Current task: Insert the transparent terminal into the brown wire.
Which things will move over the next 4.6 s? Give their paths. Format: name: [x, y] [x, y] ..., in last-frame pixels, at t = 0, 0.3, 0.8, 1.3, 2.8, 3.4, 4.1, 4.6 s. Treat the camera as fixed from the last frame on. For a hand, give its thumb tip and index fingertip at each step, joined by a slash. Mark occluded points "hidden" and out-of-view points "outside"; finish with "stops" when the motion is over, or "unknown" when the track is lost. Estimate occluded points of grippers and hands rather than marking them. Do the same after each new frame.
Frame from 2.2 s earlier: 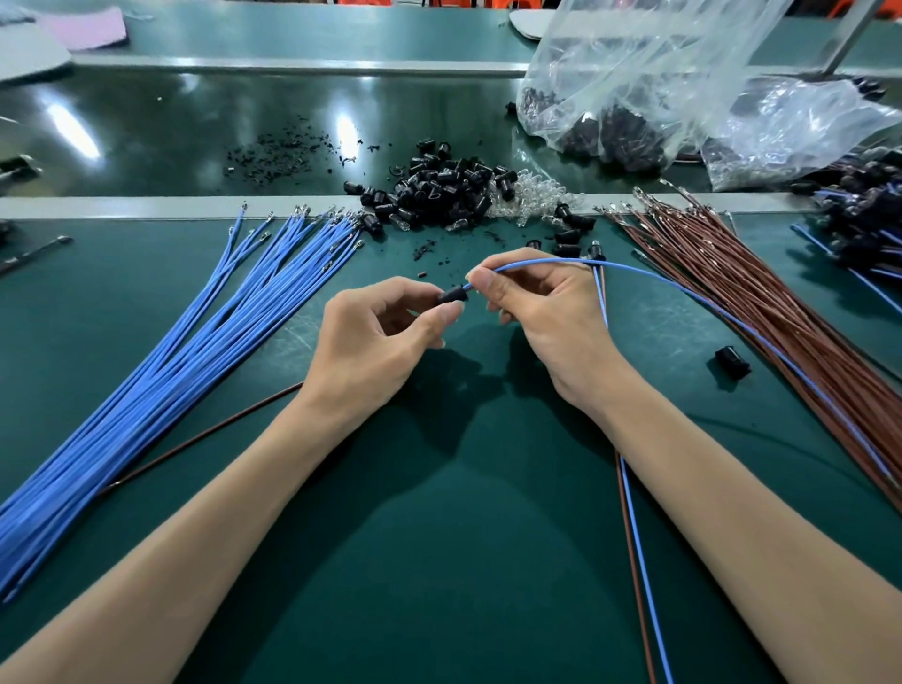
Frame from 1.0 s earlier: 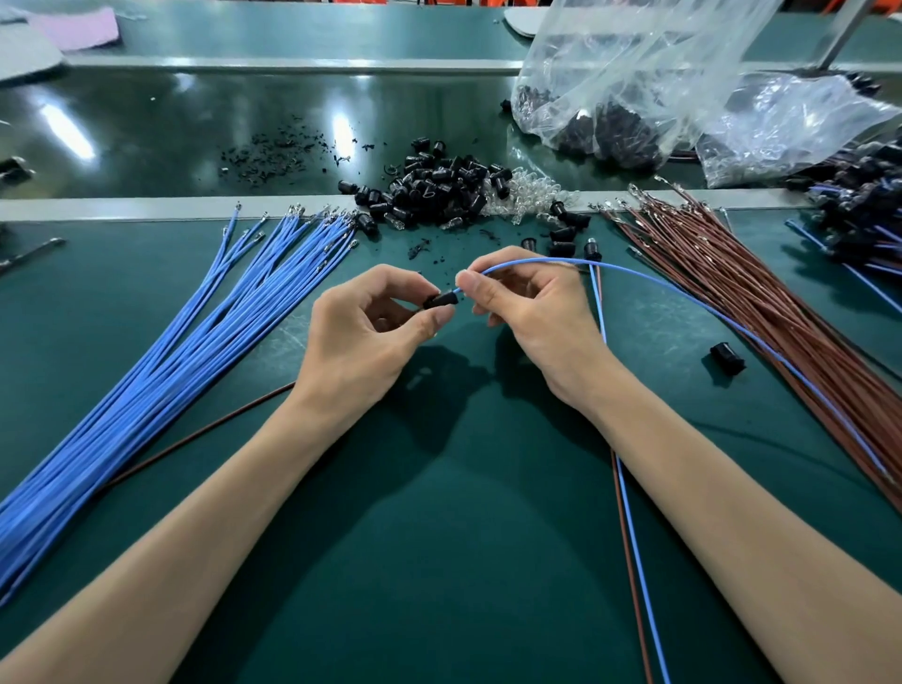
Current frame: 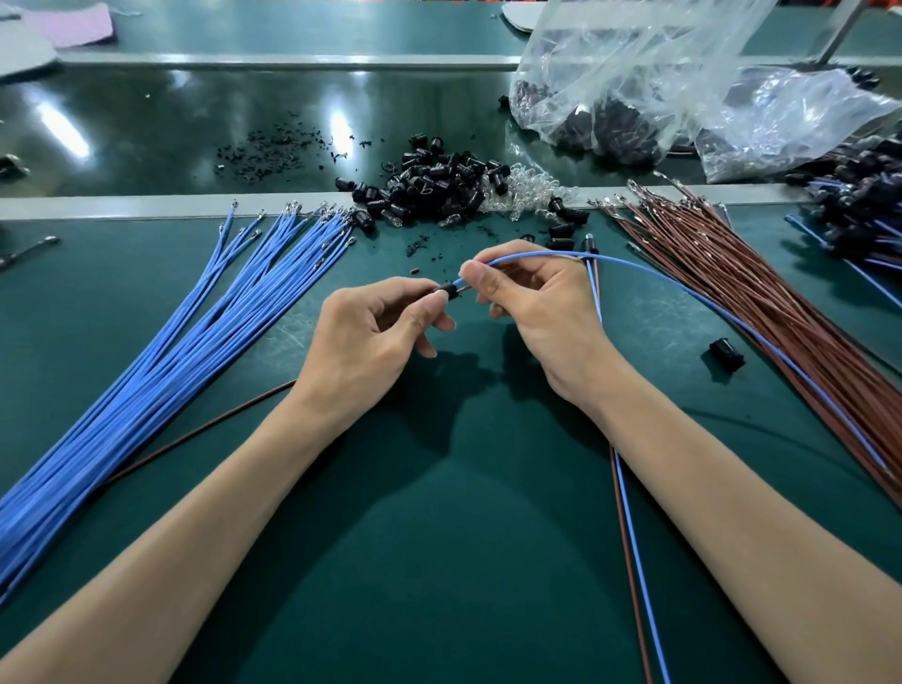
blue wire: [674, 283] [675, 285] [679, 289] [673, 286] [671, 291] [678, 312] [678, 317] [677, 308]
brown wire: [282, 386] [283, 386] [286, 385] [279, 389] [284, 384] [436, 293] [288, 372] [291, 370]
black connector housing: [447, 292] [446, 292] [448, 297] [437, 290] [440, 286] [495, 265] [467, 290] [452, 279]
left hand: [442, 293]/[456, 296] [437, 295]/[450, 317] [436, 292]/[446, 321] [443, 300]/[444, 284] [450, 295]/[445, 266] [452, 297]/[429, 274] [448, 292]/[448, 272] [449, 287]/[436, 261]
right hand: [455, 266]/[462, 275] [453, 272]/[461, 276] [450, 270]/[461, 282] [463, 268]/[466, 271] [453, 275]/[453, 268] [504, 253]/[490, 260] [467, 278]/[458, 278] [461, 275]/[484, 279]

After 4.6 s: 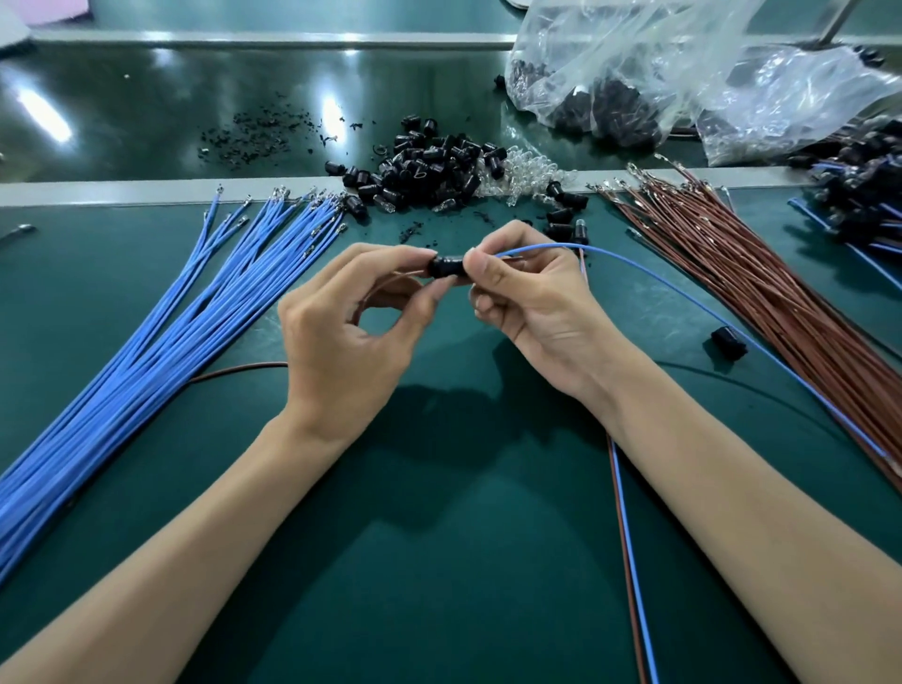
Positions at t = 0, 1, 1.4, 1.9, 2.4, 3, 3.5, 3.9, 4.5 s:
blue wire: [684, 295] [678, 274] [679, 265] [675, 265] [678, 278] [669, 265] [669, 281] [672, 288] [680, 242]
brown wire: [279, 364] [347, 278] [265, 367] [264, 366] [265, 367] [264, 366] [264, 365] [265, 366] [438, 264]
black connector housing: [447, 267] [432, 261] [438, 265] [437, 267] [436, 265] [435, 262] [431, 262] [431, 262] [407, 264]
left hand: [445, 275]/[430, 247] [426, 271]/[424, 264] [436, 277]/[427, 261] [437, 277]/[428, 262] [434, 277]/[427, 262] [432, 278]/[424, 259] [432, 274]/[422, 257] [434, 281]/[424, 262] [425, 268]/[409, 264]
right hand: [457, 262]/[481, 266] [451, 255]/[457, 257] [458, 247]/[466, 253] [457, 247]/[463, 255] [449, 255]/[456, 259] [463, 243]/[465, 247] [450, 251]/[455, 254] [451, 250]/[455, 250] [491, 243]/[492, 247]

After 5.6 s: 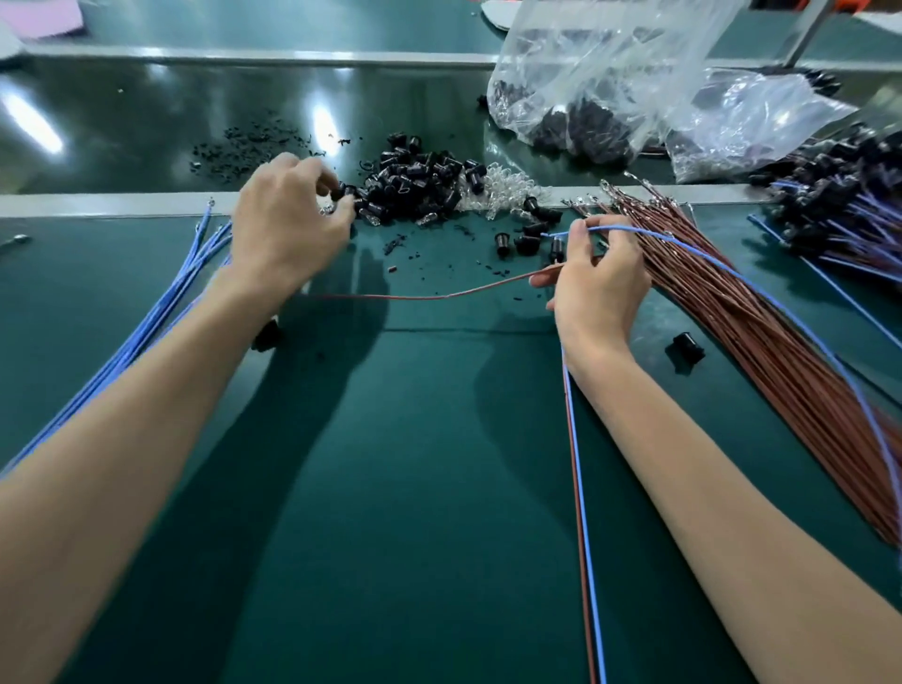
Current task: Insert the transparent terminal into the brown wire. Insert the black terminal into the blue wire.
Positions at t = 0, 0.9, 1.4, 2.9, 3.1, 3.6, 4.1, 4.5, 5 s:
blue wire: [768, 298] [712, 305] [705, 303] [598, 225] [631, 214] [532, 219] [495, 299] [446, 378] [406, 378]
brown wire: [451, 295] [474, 279] [426, 284] [426, 284] [426, 284] [426, 284] [426, 284] [426, 284] [437, 293]
black connector housing: [342, 195] [449, 283] [453, 302] [456, 307] [465, 313] [482, 318] [495, 330] [472, 309] [402, 274]
left hand: [353, 192]/[334, 185] [456, 298]/[449, 270] [465, 314]/[467, 283] [469, 315]/[461, 302] [478, 322]/[473, 307] [490, 328]/[491, 342] [502, 333]/[507, 362] [482, 314]/[488, 335] [416, 267]/[410, 290]
right hand: [577, 219]/[569, 228] [512, 234]/[512, 248] [496, 260]/[498, 275] [537, 217]/[529, 240] [490, 250]/[494, 270] [517, 224]/[511, 252] [489, 253]/[492, 257] [469, 275]/[475, 290] [478, 276]/[477, 272]

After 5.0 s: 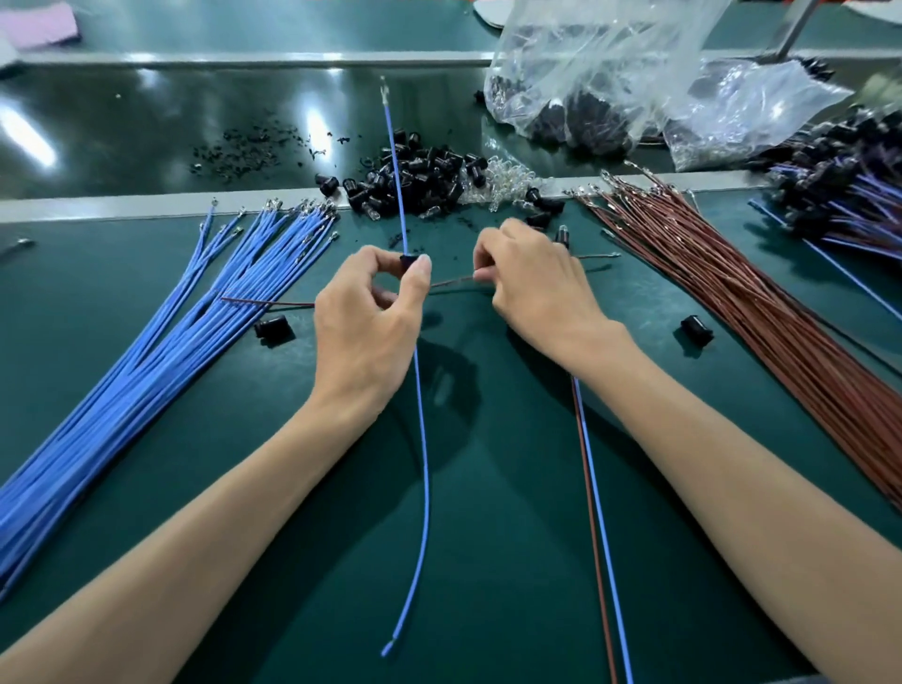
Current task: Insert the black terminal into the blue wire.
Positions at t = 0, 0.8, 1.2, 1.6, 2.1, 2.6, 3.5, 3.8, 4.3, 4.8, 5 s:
blue wire: [417, 367] [482, 288] [454, 273] [445, 327] [447, 294] [464, 288] [459, 332] [466, 305] [462, 304] [437, 284] [428, 288]
brown wire: [444, 283] [510, 230] [529, 207] [527, 214] [568, 196] [549, 194] [538, 196] [552, 208] [554, 201] [503, 203] [490, 193]
black connector housing: [410, 262] [476, 297] [455, 271] [459, 279] [456, 279] [466, 289] [475, 301] [473, 299] [474, 293] [447, 265] [439, 260]
left hand: [424, 255]/[418, 278] [476, 299]/[482, 323] [449, 270]/[469, 288] [460, 283]/[477, 299] [468, 286]/[467, 294] [489, 297]/[468, 294] [501, 314]/[477, 312] [495, 309]/[477, 306] [494, 300]/[480, 301] [461, 272]/[449, 274] [447, 265]/[437, 270]
right hand: [484, 265]/[483, 262] [548, 194]/[538, 224] [483, 246]/[482, 234] [471, 249]/[472, 265] [536, 206]/[528, 233] [485, 251]/[491, 251] [465, 282]/[469, 283] [475, 258]/[472, 270] [505, 220]/[509, 248] [485, 240]/[474, 296] [420, 323]/[414, 321]

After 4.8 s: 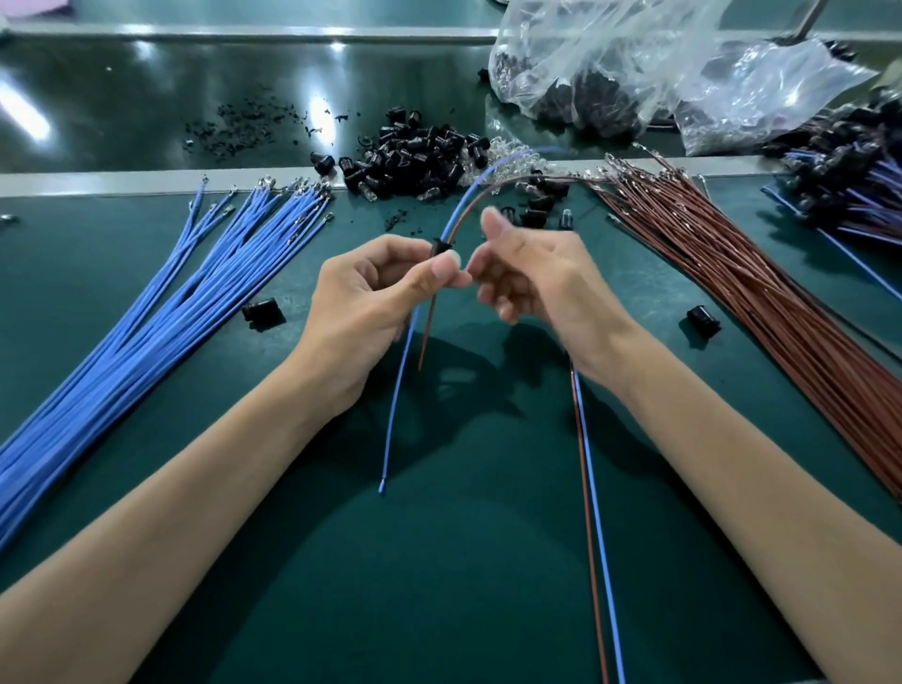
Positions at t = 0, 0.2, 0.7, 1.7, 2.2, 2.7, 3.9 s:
blue wire: [430, 268] [421, 272] [417, 270] [405, 463] [393, 460] [389, 475] [354, 447]
brown wire: [500, 182] [488, 171] [477, 183] [409, 373] [401, 398] [408, 433] [400, 389]
black connector housing: [441, 248] [432, 242] [431, 239] [418, 236] [422, 239] [459, 285] [468, 276]
left hand: [455, 256]/[444, 258] [441, 247]/[431, 253] [437, 249]/[430, 255] [428, 226]/[424, 248] [431, 238]/[431, 228] [475, 291]/[456, 253] [463, 282]/[463, 302]
right hand: [481, 222]/[469, 281] [412, 309]/[407, 307] [398, 312]/[406, 330] [379, 411]/[398, 429] [393, 331]/[409, 356] [447, 259]/[453, 263] [469, 249]/[467, 242]

